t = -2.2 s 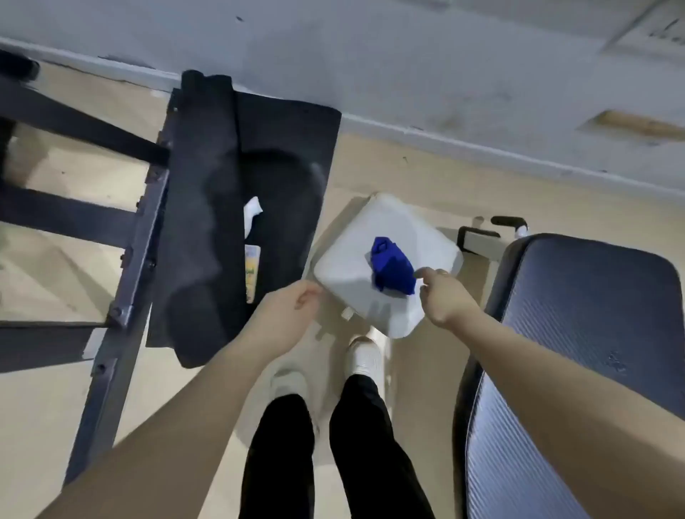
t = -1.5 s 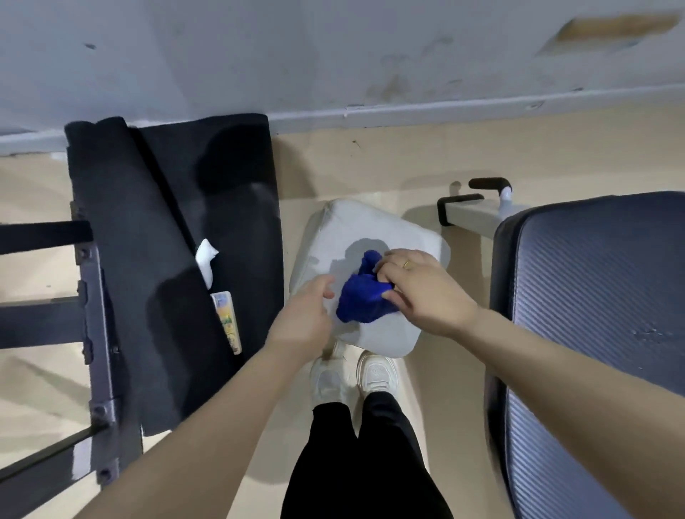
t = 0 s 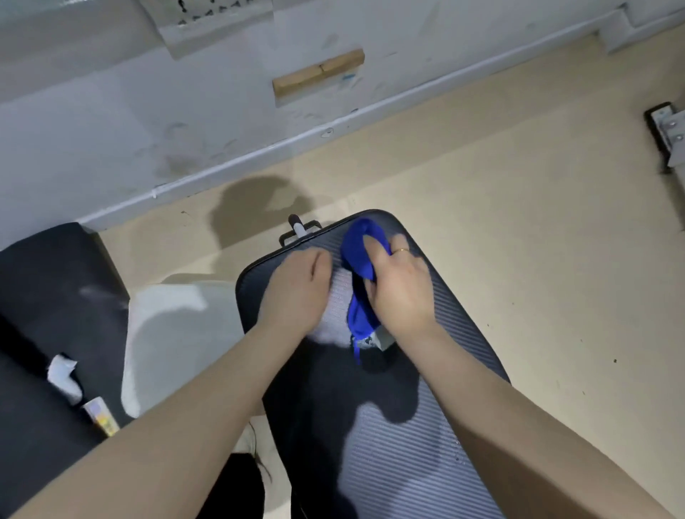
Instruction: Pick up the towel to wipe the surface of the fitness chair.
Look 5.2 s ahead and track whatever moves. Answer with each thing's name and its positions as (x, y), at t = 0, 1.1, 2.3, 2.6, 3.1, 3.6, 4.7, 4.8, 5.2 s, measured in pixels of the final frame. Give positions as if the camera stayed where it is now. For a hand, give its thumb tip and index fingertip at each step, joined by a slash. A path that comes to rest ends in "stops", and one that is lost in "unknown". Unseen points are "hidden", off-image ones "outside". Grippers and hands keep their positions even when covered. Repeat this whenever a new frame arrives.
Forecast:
blue towel: (362, 262) (313, 247) (263, 368) (332, 302) (366, 314) (402, 313) (291, 406) (311, 360) (281, 416)
left hand: (325, 252)/(327, 255) (231, 273)/(238, 257) (240, 327)/(265, 323) (263, 359)/(258, 320) (320, 370)/(249, 338) (358, 358)/(275, 314) (252, 371)/(232, 340) (239, 380)/(242, 354) (248, 396)/(270, 388)
right hand: (376, 270)/(370, 240) (322, 267)/(315, 239) (268, 414)/(260, 370) (344, 328)/(337, 295) (377, 345)/(370, 314) (413, 339)/(407, 310) (322, 437)/(289, 409) (335, 389)/(310, 359) (310, 437)/(281, 416)

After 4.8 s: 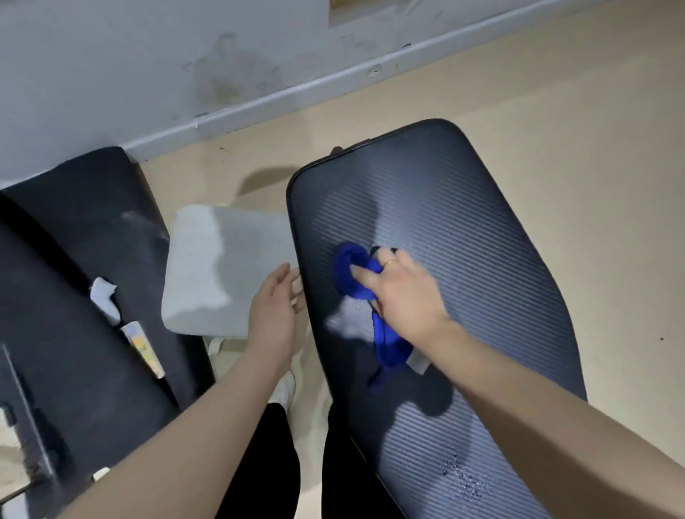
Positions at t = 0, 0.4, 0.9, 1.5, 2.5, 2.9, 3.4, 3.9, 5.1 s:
blue towel: (356, 276) (322, 329) (334, 359) (356, 336) (413, 348) (436, 378) (494, 345) (528, 323) (366, 379)
left hand: (287, 280)/(289, 261) (297, 294)/(320, 287) (291, 316)/(315, 314) (316, 353)/(315, 315) (337, 360)/(309, 307) (408, 420)/(388, 344) (436, 404)/(434, 324) (453, 372)/(465, 307) (321, 364)/(319, 335)
right hand: (381, 305)/(357, 272) (352, 350)/(325, 326) (359, 391)/(334, 355) (373, 366)/(359, 327) (423, 376)/(415, 339) (464, 405)/(444, 376) (509, 376)/(502, 340) (537, 356)/(536, 324) (387, 411)/(370, 378)

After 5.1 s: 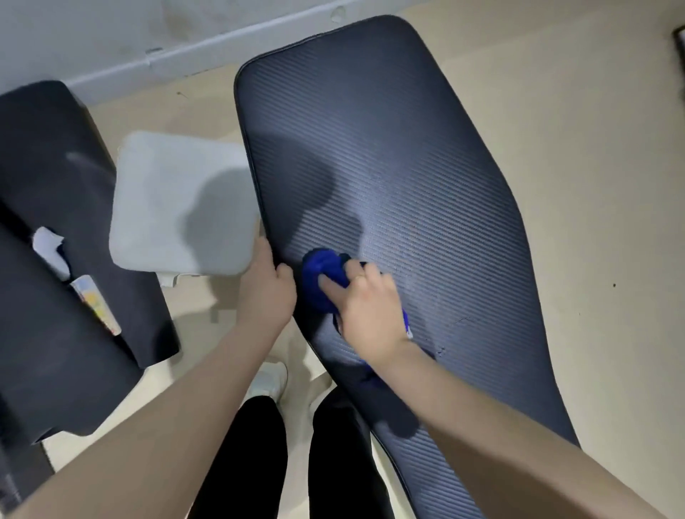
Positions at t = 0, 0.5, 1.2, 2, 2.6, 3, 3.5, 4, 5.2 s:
blue towel: (324, 285) (284, 322) (352, 276) (351, 383) (411, 346) (419, 386) (465, 339) (542, 337) (379, 474)
left hand: (276, 266)/(275, 242) (269, 263)/(292, 235) (302, 303)/(286, 265) (324, 346)/(328, 341) (343, 373)/(332, 346) (395, 392)/(328, 357) (430, 394)/(367, 360) (438, 407)/(375, 360) (330, 417)/(349, 402)
right hand: (346, 316)/(328, 282) (306, 331)/(286, 320) (361, 303)/(355, 272) (365, 414)/(349, 379) (424, 368)/(411, 332) (437, 414)/(422, 379) (473, 355)/(467, 326) (550, 358)/(547, 330) (410, 490)/(382, 475)

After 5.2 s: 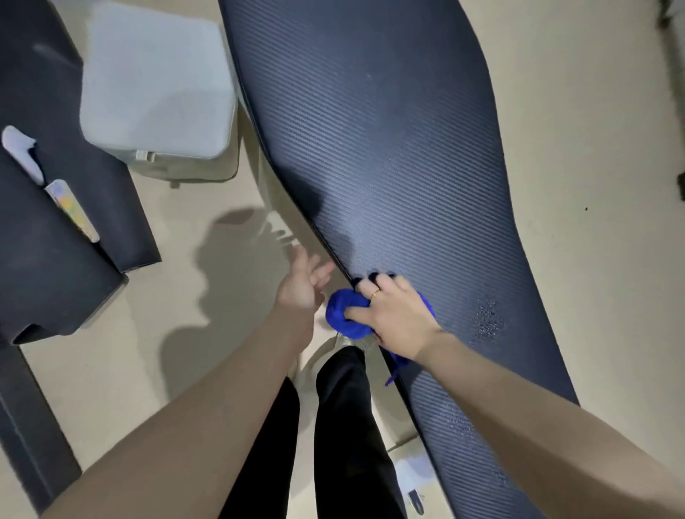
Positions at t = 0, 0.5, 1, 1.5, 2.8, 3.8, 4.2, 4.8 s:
blue towel: (349, 315) (372, 315) (384, 309) (433, 278) (492, 305) (407, 332) (424, 390) (503, 342)
left hand: (299, 244)/(320, 251) (324, 261)/(337, 257) (359, 291)/(336, 263) (389, 306)/(341, 269) (430, 308)/(355, 280) (380, 350)/(380, 336) (386, 372)/(380, 343) (428, 388)/(416, 338)
right hand: (378, 328)/(351, 313) (383, 345)/(369, 313) (404, 336)/(386, 304) (444, 297)/(430, 270) (515, 329)/(493, 300) (434, 347)/(408, 327) (444, 414)/(422, 388) (502, 356)/(506, 328)

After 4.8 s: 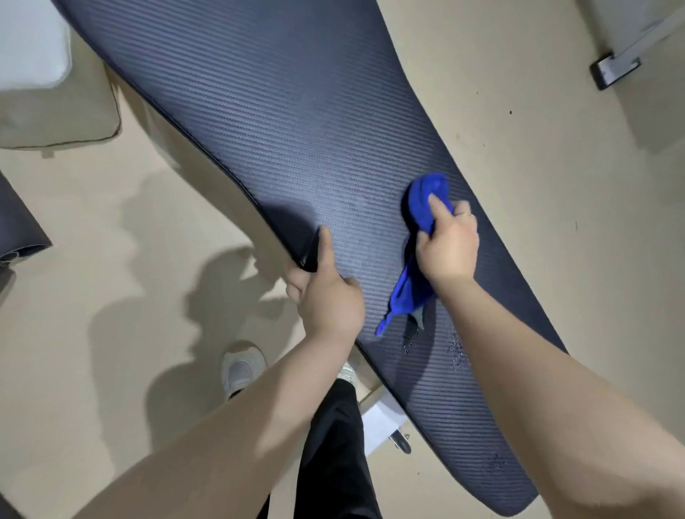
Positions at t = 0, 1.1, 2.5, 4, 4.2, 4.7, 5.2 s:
blue towel: (424, 216) (393, 221) (385, 334) (451, 255) (421, 297) (408, 387) (424, 394)
left hand: (344, 276)/(319, 224) (376, 271)/(323, 220) (338, 308)/(301, 266) (335, 309)/(309, 283) (334, 306)/(308, 282) (388, 358)/(353, 313) (393, 381)/(364, 331)
right hand: (425, 231)/(425, 201) (409, 250)/(394, 217) (397, 359)/(387, 324) (465, 269)/(450, 251) (440, 312)/(413, 293) (431, 397)/(404, 389) (446, 411)/(423, 395)

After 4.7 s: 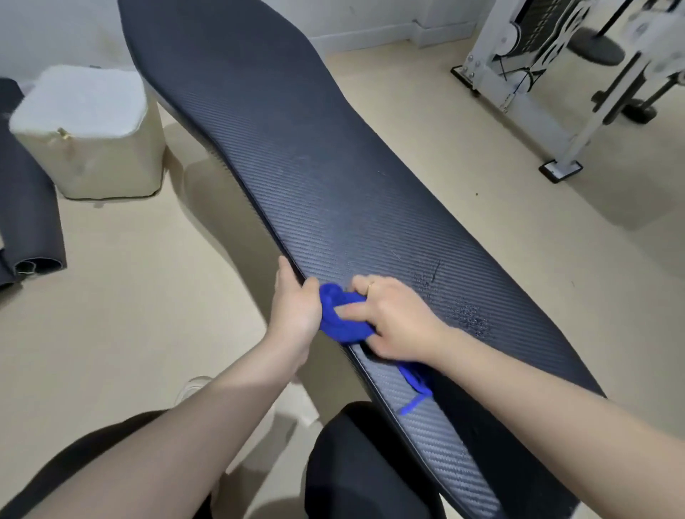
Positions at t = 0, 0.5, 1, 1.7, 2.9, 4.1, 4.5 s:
blue towel: (347, 317) (365, 326) (424, 280) (446, 262) (478, 286) (464, 518) (496, 480)
left hand: (321, 271)/(296, 249) (332, 315)/(303, 258) (380, 329)/(364, 275) (377, 316)/(360, 273) (345, 328)/(310, 300) (346, 337)/(325, 321) (387, 361)/(322, 342)
right hand: (374, 329)/(343, 322) (391, 344)/(367, 335) (440, 295)/(425, 283) (456, 283)/(449, 268) (491, 307)/(478, 291) outside (529, 498)/(495, 474)

